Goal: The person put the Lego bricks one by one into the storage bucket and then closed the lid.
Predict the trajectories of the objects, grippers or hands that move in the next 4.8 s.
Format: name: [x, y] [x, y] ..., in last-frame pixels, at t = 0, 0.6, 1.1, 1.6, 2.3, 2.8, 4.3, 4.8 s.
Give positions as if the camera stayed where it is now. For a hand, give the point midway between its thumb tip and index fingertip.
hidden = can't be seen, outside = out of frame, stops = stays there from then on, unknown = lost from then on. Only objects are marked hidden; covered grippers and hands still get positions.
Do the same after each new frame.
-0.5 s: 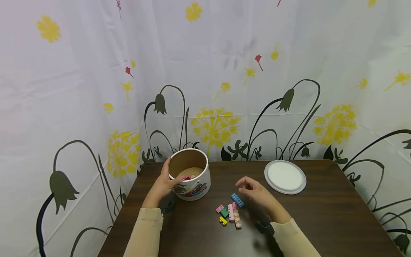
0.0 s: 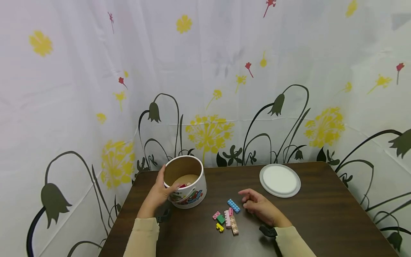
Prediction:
blue Lego brick: [234, 206] [234, 206] [234, 205] [236, 205] [235, 203] [236, 201] [235, 194] [199, 165]
right hand: [233, 197] [227, 203] [225, 206] [225, 205] [227, 202] [230, 197] [226, 187] [193, 158]

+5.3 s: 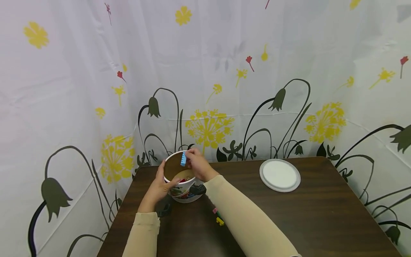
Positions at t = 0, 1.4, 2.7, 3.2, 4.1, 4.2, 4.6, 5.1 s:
long beige Lego brick: [234, 221] [234, 221] [234, 221] [234, 221] [234, 219] [233, 218] [231, 215] [232, 210]
right hand: [178, 153] [173, 157] [213, 195] [226, 202] [222, 217] [221, 217] [221, 213] [225, 208]

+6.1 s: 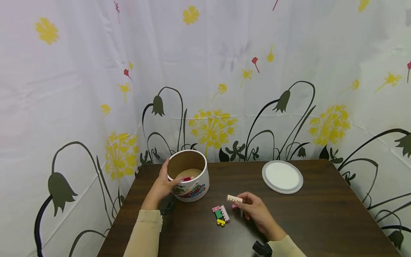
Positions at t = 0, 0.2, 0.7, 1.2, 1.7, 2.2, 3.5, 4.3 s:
long beige Lego brick: [234, 199] [227, 185] [194, 156] [184, 158] [186, 160] hidden hidden hidden
right hand: [228, 198] [222, 184] [191, 153] [181, 153] [180, 150] [178, 152] [192, 159] [235, 183]

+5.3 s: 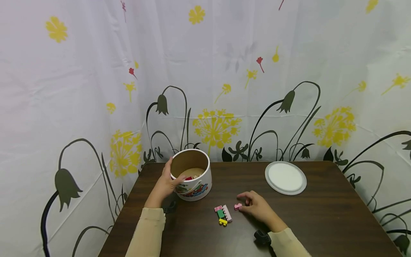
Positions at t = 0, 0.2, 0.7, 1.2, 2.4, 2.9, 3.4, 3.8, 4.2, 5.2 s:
small narrow pink Lego brick: [238, 206] [238, 206] [241, 199] [241, 198] [192, 147] [187, 154] [188, 162] hidden hidden hidden
right hand: [229, 201] [230, 203] [233, 199] [236, 196] [186, 148] [182, 154] [182, 152] [183, 153] [185, 158] [227, 178]

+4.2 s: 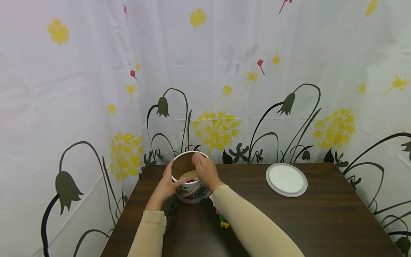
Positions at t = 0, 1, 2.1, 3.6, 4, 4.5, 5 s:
long pale pink Lego brick: [229, 216] [229, 216] [229, 216] [231, 207] [231, 205] [229, 201] [218, 173]
right hand: [186, 160] [228, 180] [222, 208] [223, 206] [223, 204] [221, 200] [211, 171]

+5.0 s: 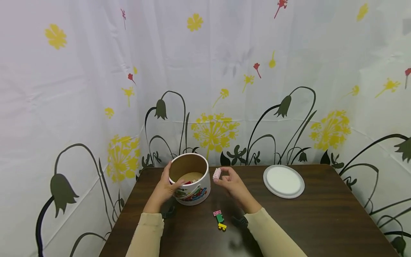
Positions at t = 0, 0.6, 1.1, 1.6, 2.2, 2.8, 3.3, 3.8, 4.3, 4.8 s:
long pale pink Lego brick: [216, 174] [193, 150] [186, 156] [188, 155] hidden hidden [197, 177] stops
right hand: [209, 173] [185, 151] [179, 156] [181, 155] [180, 154] [178, 159] [192, 168] [211, 186] [215, 209] [211, 215]

